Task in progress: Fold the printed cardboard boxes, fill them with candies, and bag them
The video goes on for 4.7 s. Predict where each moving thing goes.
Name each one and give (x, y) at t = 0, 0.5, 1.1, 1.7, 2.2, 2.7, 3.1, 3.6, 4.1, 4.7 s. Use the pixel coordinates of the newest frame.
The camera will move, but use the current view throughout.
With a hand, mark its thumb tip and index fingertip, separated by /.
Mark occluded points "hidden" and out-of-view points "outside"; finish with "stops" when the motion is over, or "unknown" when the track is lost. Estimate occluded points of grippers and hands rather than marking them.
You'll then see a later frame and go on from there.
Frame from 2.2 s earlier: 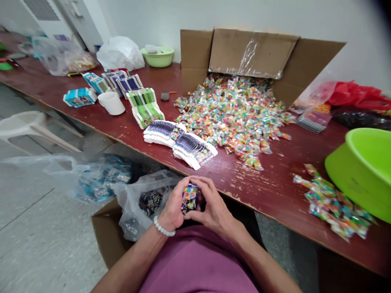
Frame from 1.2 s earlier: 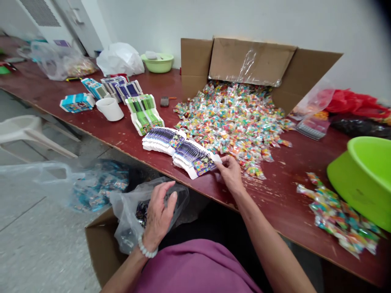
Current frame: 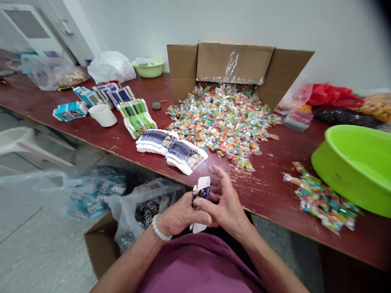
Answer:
purple printed candy box: (200, 201) (198, 212) (199, 212) (202, 198) (201, 209) (196, 214) (199, 212) (203, 214) (186, 225) (206, 208)
small clear candy packet: hidden hidden hidden hidden hidden hidden hidden hidden (241, 164) (226, 191)
left hand: (216, 222)/(220, 205) (206, 214)/(216, 219) (218, 221)/(213, 221) (206, 199)/(195, 178) (202, 198)/(205, 193) (194, 188)/(207, 191) (195, 187)/(212, 199) (204, 191)/(209, 189) (189, 227)/(189, 217) (216, 214)/(214, 203)
right hand: (197, 200)/(207, 173) (206, 205)/(203, 199) (207, 204)/(212, 203) (208, 189)/(213, 175) (207, 192)/(208, 188) (204, 197)/(202, 200) (203, 192)/(205, 196) (207, 195)/(204, 195) (250, 167)/(253, 168) (230, 186)/(231, 186)

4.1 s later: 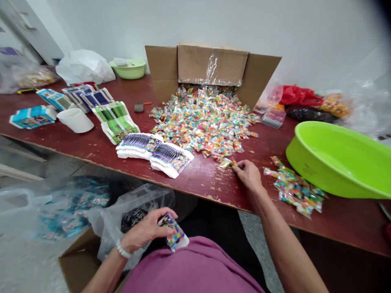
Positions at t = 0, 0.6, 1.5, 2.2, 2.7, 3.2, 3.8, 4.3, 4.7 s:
purple printed candy box: (173, 232) (190, 211) (184, 217) (182, 216) (183, 217) hidden hidden hidden hidden
purple printed candy box: (181, 163) (181, 163) (181, 163) (181, 163) (181, 163) (179, 166) (176, 164) (179, 198) (184, 193)
small clear candy packet: (226, 164) (210, 192) hidden hidden hidden hidden hidden hidden hidden
left hand: (176, 234)/(177, 223) (200, 216)/(199, 206) (184, 190)/(194, 193) (186, 191)/(198, 192) (178, 196)/(184, 197) (126, 204)/(130, 199) (164, 179)/(166, 169) (186, 212)/(195, 205) (200, 211)/(199, 204)
right hand: (234, 165)/(237, 167) (214, 187)/(215, 186) (192, 202)/(191, 204) (187, 201)/(190, 204) (183, 225)/(181, 201) (183, 170)/(189, 160) unknown

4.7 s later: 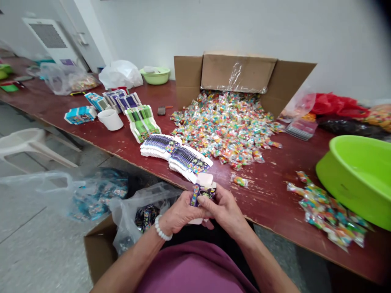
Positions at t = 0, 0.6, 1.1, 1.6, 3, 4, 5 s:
purple printed candy box: (203, 196) (206, 197) (206, 211) (203, 213) (176, 240) (198, 217) (196, 219)
left hand: (218, 217)/(216, 209) (209, 199)/(197, 179) (207, 201)/(206, 195) (201, 188)/(213, 208) (176, 245)/(176, 236) (201, 197)/(209, 204) (199, 196)/(210, 198)
right hand: (198, 197)/(198, 192) (212, 188)/(215, 175) (213, 192)/(212, 187) (210, 197)/(207, 197) (239, 182)/(243, 182) (208, 204)/(208, 195) (203, 208)/(200, 210)

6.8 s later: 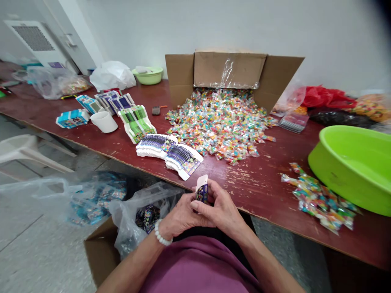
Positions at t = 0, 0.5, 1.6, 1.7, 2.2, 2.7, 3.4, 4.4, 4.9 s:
purple printed candy box: (202, 193) (203, 203) (205, 205) (205, 204) (207, 203) (203, 217) (203, 215) (189, 229) (193, 208)
left hand: (219, 225)/(216, 208) (217, 228)/(217, 213) (222, 221)/(218, 216) (221, 212)/(217, 211) (207, 203)/(198, 184) (206, 202)/(204, 196) (200, 190)/(216, 210) (190, 230)/(191, 221) (200, 210)/(201, 201)
right hand: (192, 204)/(195, 187) (203, 203)/(204, 194) (213, 203)/(214, 201) (213, 196)/(215, 188) (214, 192)/(215, 187) (209, 198)/(209, 195) (205, 196)/(206, 197) (231, 157)/(231, 158) (222, 175)/(224, 174)

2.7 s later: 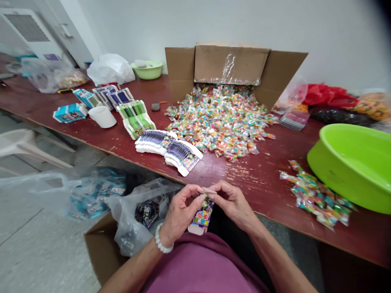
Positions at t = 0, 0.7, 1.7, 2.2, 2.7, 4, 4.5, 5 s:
purple printed candy box: (202, 212) (201, 210) (188, 224) (192, 203) (197, 207) stops
small clear candy packet: hidden hidden hidden (216, 178) (208, 189) hidden hidden hidden
left hand: (205, 197)/(203, 191) (199, 186)/(214, 205) (189, 224)/(189, 216) (199, 205)/(200, 197) (208, 200)/(210, 194) (202, 190)/(206, 185) (196, 184)/(206, 185) (196, 187)/(207, 182)
right hand: (208, 193)/(208, 190) (204, 191)/(205, 193) (231, 153)/(231, 155) (221, 171)/(223, 170) (218, 192)/(215, 193) (205, 196)/(206, 191) (205, 202)/(204, 200) (204, 199)/(208, 187)

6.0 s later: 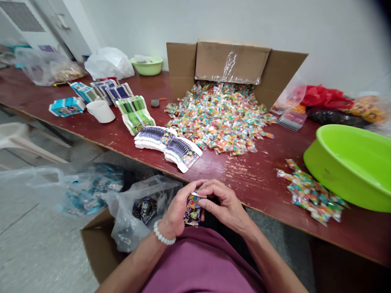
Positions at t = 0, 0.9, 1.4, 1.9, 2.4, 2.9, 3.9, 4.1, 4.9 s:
purple printed candy box: (190, 158) (190, 158) (189, 159) (186, 162) (197, 173) (202, 180) (231, 166) (222, 172) (208, 177)
purple printed candy box: hidden hidden hidden hidden hidden hidden (204, 171) (206, 162) (206, 162)
left hand: (197, 183)/(208, 181) (191, 182)/(199, 178) (151, 189)/(153, 183) (178, 173)/(178, 166) (191, 177)/(190, 171) (218, 203)/(215, 185) (203, 163)/(198, 151) (218, 195)/(220, 172) (223, 184)/(217, 175)
right hand: (202, 199)/(199, 199) (182, 224)/(189, 188) (190, 157)/(199, 148) (191, 158)/(200, 154) (211, 160)/(212, 163) (198, 186)/(204, 164) (221, 170)/(228, 158) (214, 174)/(219, 161) (217, 173)/(218, 173)

